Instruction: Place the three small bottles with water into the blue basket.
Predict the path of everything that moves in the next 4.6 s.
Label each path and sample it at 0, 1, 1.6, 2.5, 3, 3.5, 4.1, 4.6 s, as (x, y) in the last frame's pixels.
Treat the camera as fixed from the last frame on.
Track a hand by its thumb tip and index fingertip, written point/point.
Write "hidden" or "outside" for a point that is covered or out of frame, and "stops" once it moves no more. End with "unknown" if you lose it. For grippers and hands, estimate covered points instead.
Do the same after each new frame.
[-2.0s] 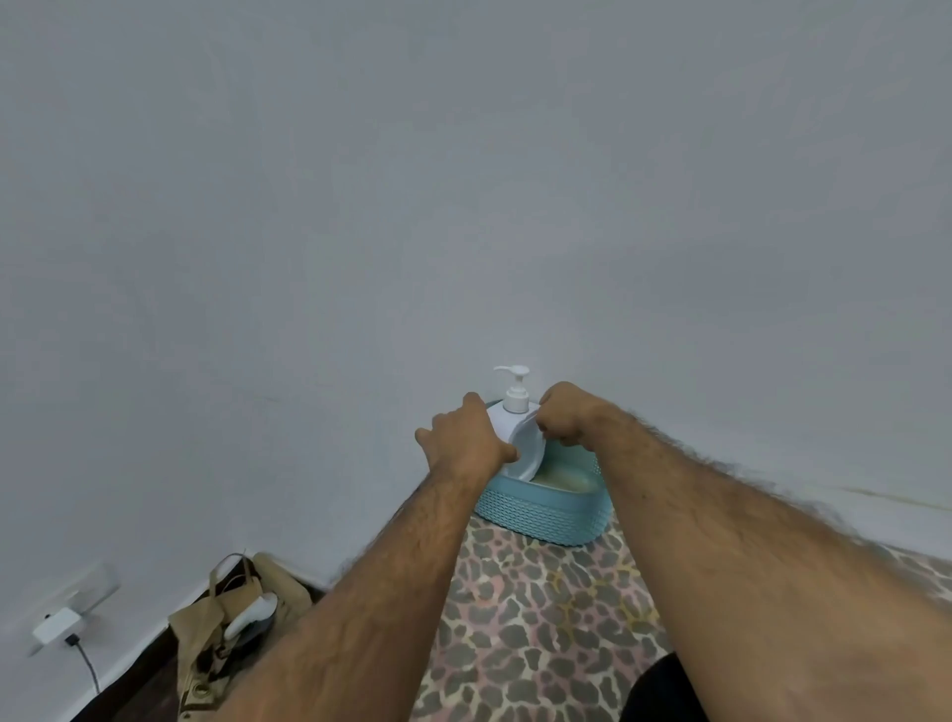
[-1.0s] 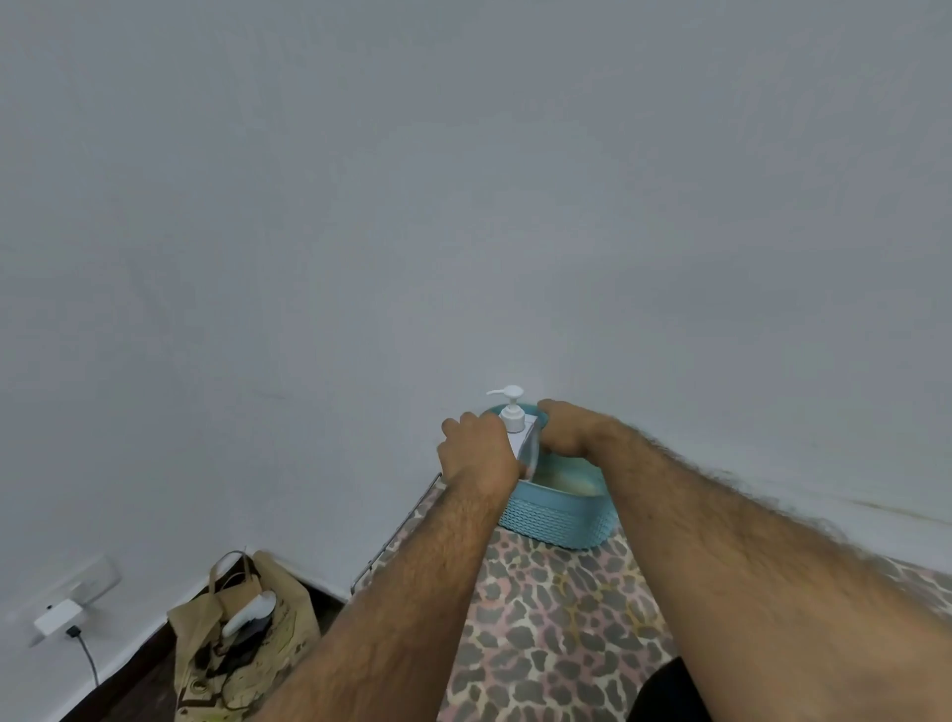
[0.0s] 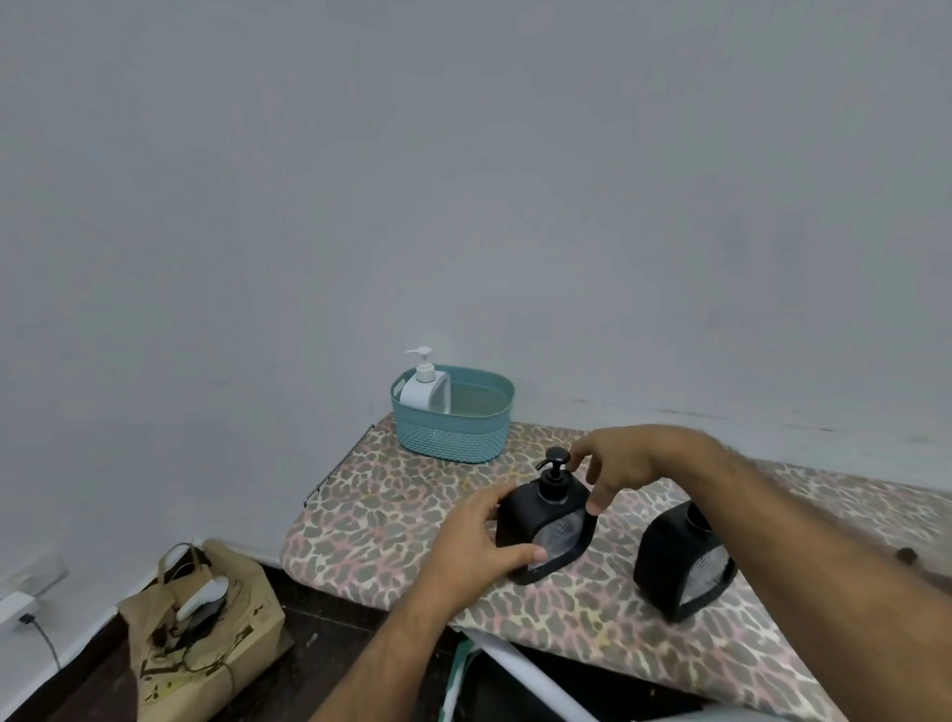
small black pump bottle: (546, 524) (494, 379) (457, 382) (452, 401) stops
left hand: (548, 553)/(523, 483) (493, 388)/(470, 354) (460, 386)/(443, 369) (463, 405)/(439, 396) (451, 402)/(426, 384) (458, 400)/(426, 378) stops
right hand: (589, 512)/(569, 468) (516, 355)/(519, 340) (473, 354)/(471, 352) (462, 383)/(455, 384) (464, 380)/(469, 380) (469, 388)/(462, 387) (461, 381)/(461, 375) (469, 379)/(464, 380)

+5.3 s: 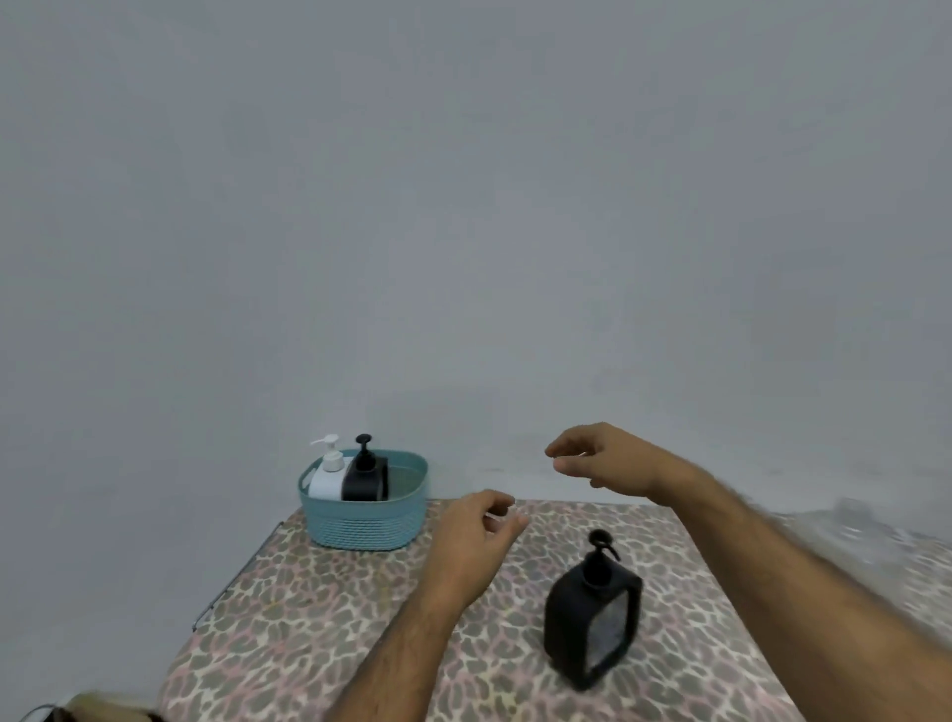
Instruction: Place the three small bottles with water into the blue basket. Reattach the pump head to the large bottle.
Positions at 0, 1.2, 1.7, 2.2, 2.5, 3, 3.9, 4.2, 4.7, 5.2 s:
small black pump bottle: (593, 618) (587, 608) (478, 498) (408, 447) (396, 441) (396, 461) (400, 478) stops
left hand: (527, 510)/(516, 500) (592, 619)/(568, 569) (485, 513)/(461, 476) (423, 468)/(390, 439) (415, 458)/(381, 434) (414, 471)/(386, 449) (395, 478)/(383, 471) (391, 479)/(381, 482) (459, 516)/(448, 493) (641, 594)/(619, 560)
right hand: (556, 461)/(547, 455) (613, 586)/(595, 538) (501, 479)/(508, 457) (436, 427)/(435, 402) (428, 434)/(417, 401) (417, 456)/(413, 429) (419, 479)/(408, 461) (417, 478)/(413, 452) (478, 513)/(486, 476) (647, 588)/(645, 551)

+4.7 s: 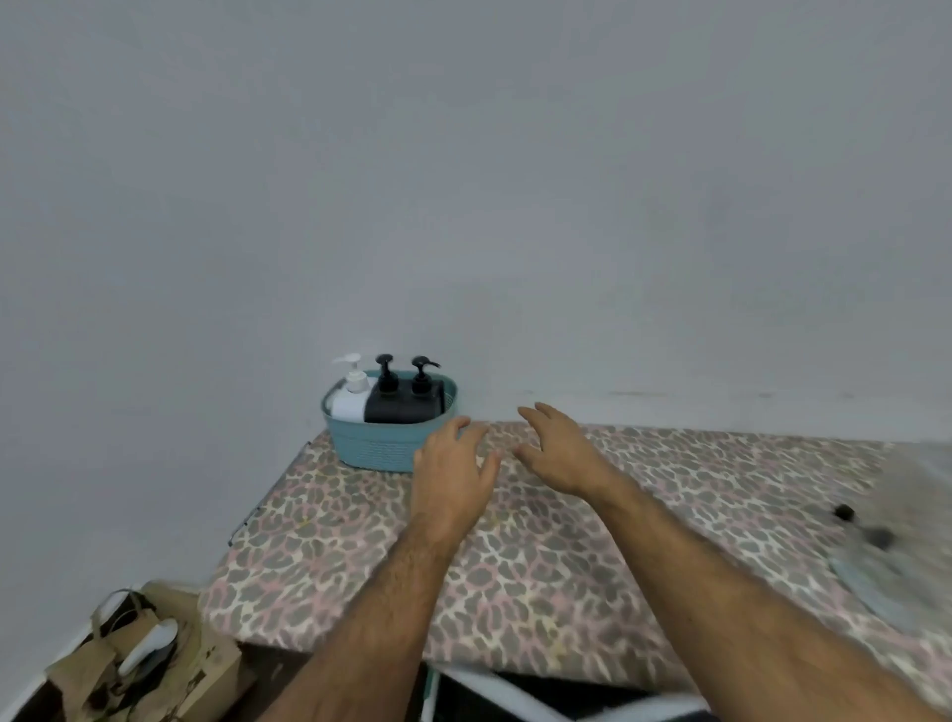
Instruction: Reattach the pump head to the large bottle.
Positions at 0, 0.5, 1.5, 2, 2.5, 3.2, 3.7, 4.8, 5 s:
large clear plastic bottle: (907, 539) (907, 539) (920, 533) (826, 507) (813, 509) (786, 515) stops
black pump head with tube: (872, 533) (872, 533) (872, 533) (896, 549) (896, 508) outside outside (846, 411) (841, 417)
left hand: (497, 447)/(483, 421) (707, 537)/(679, 499) outside/(910, 465) (924, 545)/(816, 445) (902, 547)/(802, 448) (877, 557)/(764, 451) (872, 559)/(766, 455) (868, 555)/(750, 450) (868, 555)/(754, 452)
right hand: (516, 443)/(524, 404) (714, 531)/(710, 489) outside (900, 528)/(920, 537) (891, 518)/(903, 530) outside outside (818, 433)/(861, 426) (852, 429)/(856, 376)

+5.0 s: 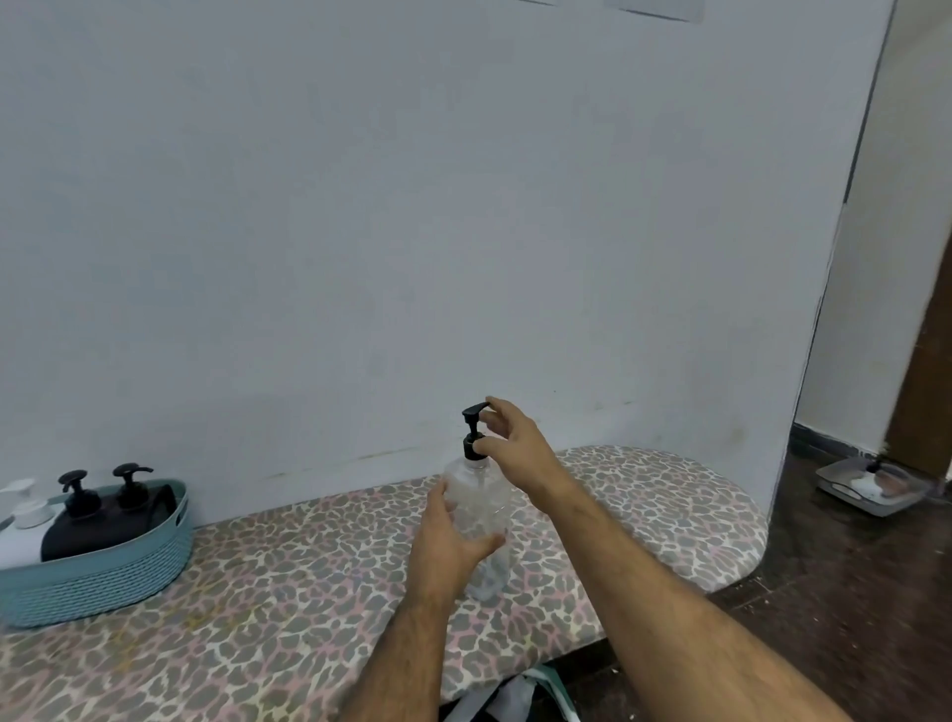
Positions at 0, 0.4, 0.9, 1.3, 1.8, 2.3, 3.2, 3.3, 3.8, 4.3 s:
right hand: (476, 443)/(479, 405) (460, 447)/(476, 406) (460, 453)/(480, 407) (466, 456)/(485, 411) (466, 449)/(473, 409) (460, 451)/(479, 405) (467, 466)/(467, 441) (467, 464)/(463, 438) (459, 454)/(461, 444) (489, 475)/(502, 452)

